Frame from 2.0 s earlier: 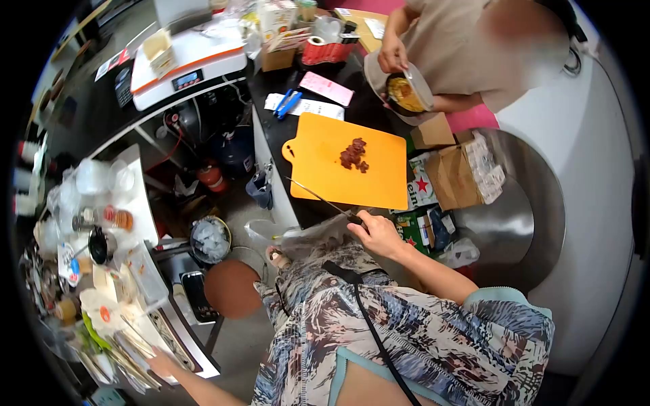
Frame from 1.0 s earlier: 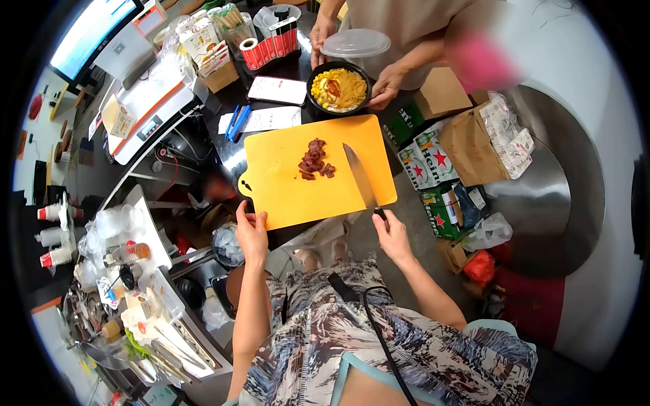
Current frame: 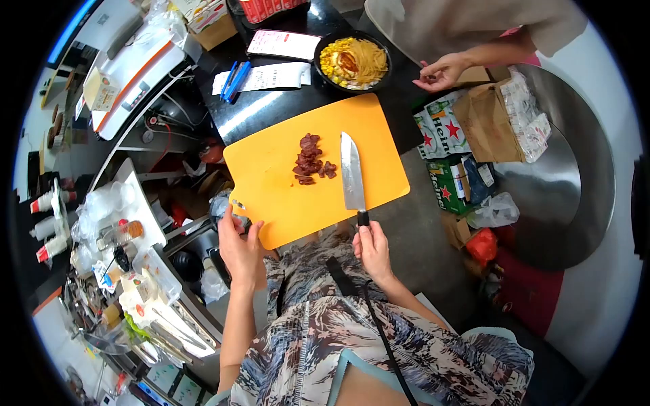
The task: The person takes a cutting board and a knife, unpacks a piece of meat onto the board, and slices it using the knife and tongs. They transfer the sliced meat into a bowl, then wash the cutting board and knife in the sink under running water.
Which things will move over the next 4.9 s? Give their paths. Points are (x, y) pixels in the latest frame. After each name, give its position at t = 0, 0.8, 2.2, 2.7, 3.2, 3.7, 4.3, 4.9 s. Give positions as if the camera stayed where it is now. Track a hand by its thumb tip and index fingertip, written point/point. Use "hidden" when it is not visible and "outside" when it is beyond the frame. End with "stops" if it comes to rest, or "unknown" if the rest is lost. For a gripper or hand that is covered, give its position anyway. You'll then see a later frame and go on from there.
kitchen knife with dark handle: (355, 189) (328, 189) (395, 83) (392, 71) (393, 57) (387, 56) (396, 69) (376, 127)
pile of sliced dark red meat: (312, 160) (308, 162) (374, 54) (374, 52) (379, 51) stops
left hand: (259, 225)/(234, 206) (298, 182)/(301, 137) (372, 88)/(330, 70) (369, 85)/(333, 77) (376, 92)/(333, 85) (375, 101)/(339, 96) (375, 131)/(342, 125) (335, 155)/(314, 151)
right hand: (362, 226)/(358, 227) (332, 226)/(327, 231) (432, 92)/(435, 99) (429, 68)/(430, 69) (436, 53)/(436, 51) (433, 52)/(433, 49) (442, 64)/(441, 61) (414, 126)/(413, 128)

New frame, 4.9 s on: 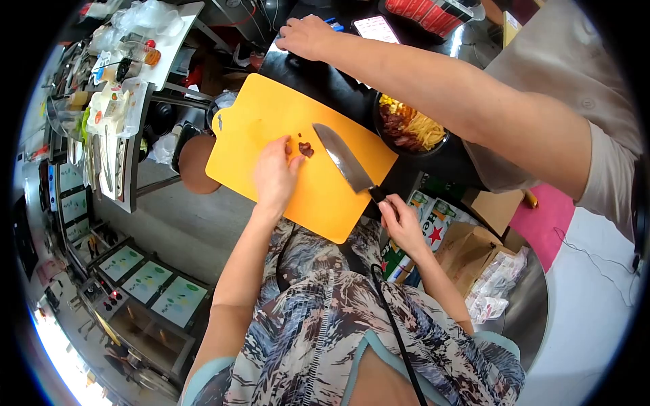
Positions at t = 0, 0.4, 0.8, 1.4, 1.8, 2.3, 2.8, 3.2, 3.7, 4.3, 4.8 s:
orange cutting board: (300, 155) (300, 155) (300, 155) (300, 155) (300, 155) (300, 155) (300, 155) (279, 170) (300, 164) (161, 265) (90, 308)
kitchen knife with dark handle: (353, 174) (348, 182) (421, 180) (453, 185) (448, 192) (418, 193) (309, 162) (311, 159) (329, 155) (190, 244) (93, 284)
left hand: (298, 160)/(287, 141) (314, 154)/(309, 138) (394, 141)/(393, 125) (416, 135)/(417, 127) (380, 147)/(379, 137) (324, 169)/(318, 158) (242, 194)/(234, 186) (235, 201)/(226, 194) (261, 193)/(271, 191) (190, 285)/(189, 273) (120, 317)/(119, 312)
right hand: (382, 205)/(381, 206) (375, 212)/(376, 213) (439, 225)/(438, 222) (469, 219)/(471, 217) (470, 230)/(473, 226) (447, 241)/(452, 236) (342, 199)/(350, 190) (356, 199)/(370, 188) (360, 197)/(368, 187) (234, 257)/(226, 244) (103, 286)/(96, 279)

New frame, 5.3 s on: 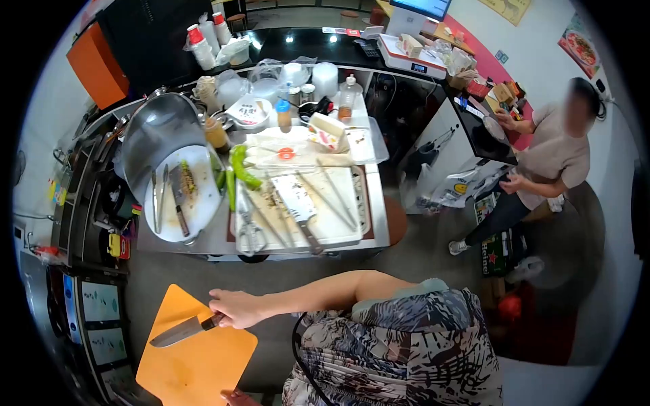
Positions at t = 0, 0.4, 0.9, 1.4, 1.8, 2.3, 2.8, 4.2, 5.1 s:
orange cutting board: (196, 350) (111, 333) (99, 237) (93, 195) (93, 178) (102, 158) (108, 154) (112, 154) (115, 153)
kitchen knife with dark handle: (187, 329) (114, 311) (111, 216) (98, 174) (95, 155) (98, 157) (108, 143) (110, 147) (110, 163)
left hand: (229, 395)/(225, 387) (139, 363)/(135, 360) (81, 285)/(88, 272) (82, 217)/(83, 213) (87, 190)/(90, 190) (98, 164)/(100, 167) (106, 155)/(108, 157) (109, 155)/(112, 155) (110, 159)/(112, 160)
right hand: (221, 328)/(217, 317) (137, 300)/(137, 288) (125, 216)/(124, 210) (107, 167)/(107, 164) (100, 150)/(102, 146) (102, 144)/(101, 143) (113, 135)/(113, 133) (112, 144)/(114, 147) (103, 137)/(104, 137)

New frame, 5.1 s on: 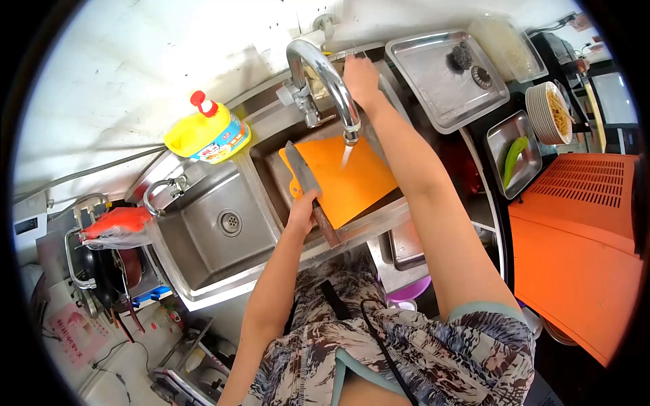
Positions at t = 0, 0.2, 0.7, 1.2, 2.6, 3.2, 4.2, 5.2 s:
orange cutting board: (340, 178) (336, 178) (343, 184) (345, 182) (333, 176) (332, 185) (300, 191) hidden
kitchen knife with dark handle: (310, 189) (308, 190) (303, 197) (300, 200) (320, 180) (326, 145) stops
small blue scouring pad: hidden (358, 91) (337, 163) (314, 173) (328, 196) (351, 177) (378, 176) (378, 176)
left hand: (319, 192)/(319, 190) (315, 191)/(316, 187) (315, 199)/(315, 192) (311, 200)/(312, 196) (301, 183)/(319, 187) (315, 199)/(317, 195) (284, 203)/(285, 194) unknown
right hand: (345, 69)/(347, 68) (361, 99)/(362, 91) (337, 169)/(332, 167) (321, 174)/(317, 168) (327, 197)/(332, 195) (350, 178)/(349, 174) (328, 116)/(329, 119) unknown

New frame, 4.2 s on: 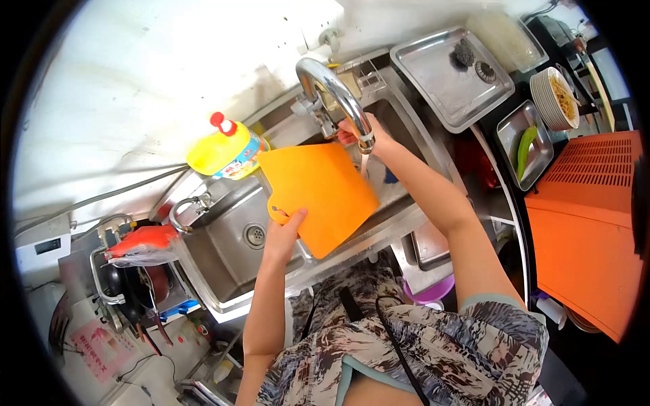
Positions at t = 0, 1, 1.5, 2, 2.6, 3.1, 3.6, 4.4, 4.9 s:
kitchen knife with dark handle: (340, 151) (340, 151) (340, 151) (340, 151) (340, 151) (344, 153) (356, 159) (347, 175) (343, 186)
small blue scouring pad: (391, 177) (391, 177) (391, 177) (391, 177) (391, 177) (392, 174) (393, 171) (366, 141) (336, 176)
left hand: (303, 209)/(303, 201) (124, 376)/(93, 380) (188, 358)/(174, 351) (260, 303)/(250, 289) (341, 197)/(339, 194) (331, 159)/(331, 157) (350, 177)/(346, 171) (344, 201)/(336, 202) (339, 202)/(326, 181)

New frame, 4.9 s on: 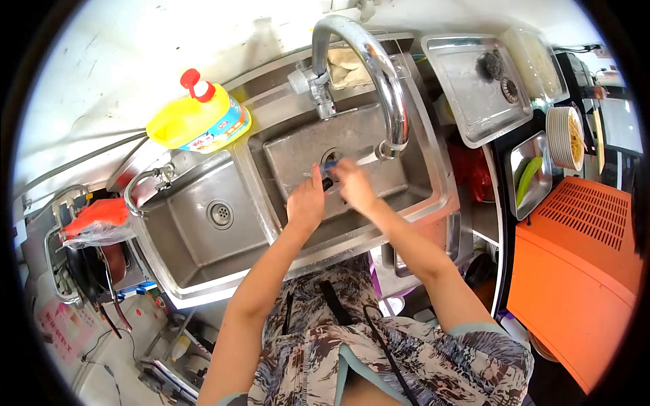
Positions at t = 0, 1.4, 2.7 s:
kitchen knife with dark handle: (333, 177) (333, 172) (363, 367)
small blue scouring pad: (331, 166) (373, 145) hidden
left hand: (325, 193)/(314, 168) (326, 201)/(333, 172) (327, 303)/(330, 291)
right hand: (340, 179)/(332, 172) (359, 109)/(367, 98) (341, 368)/(342, 367)

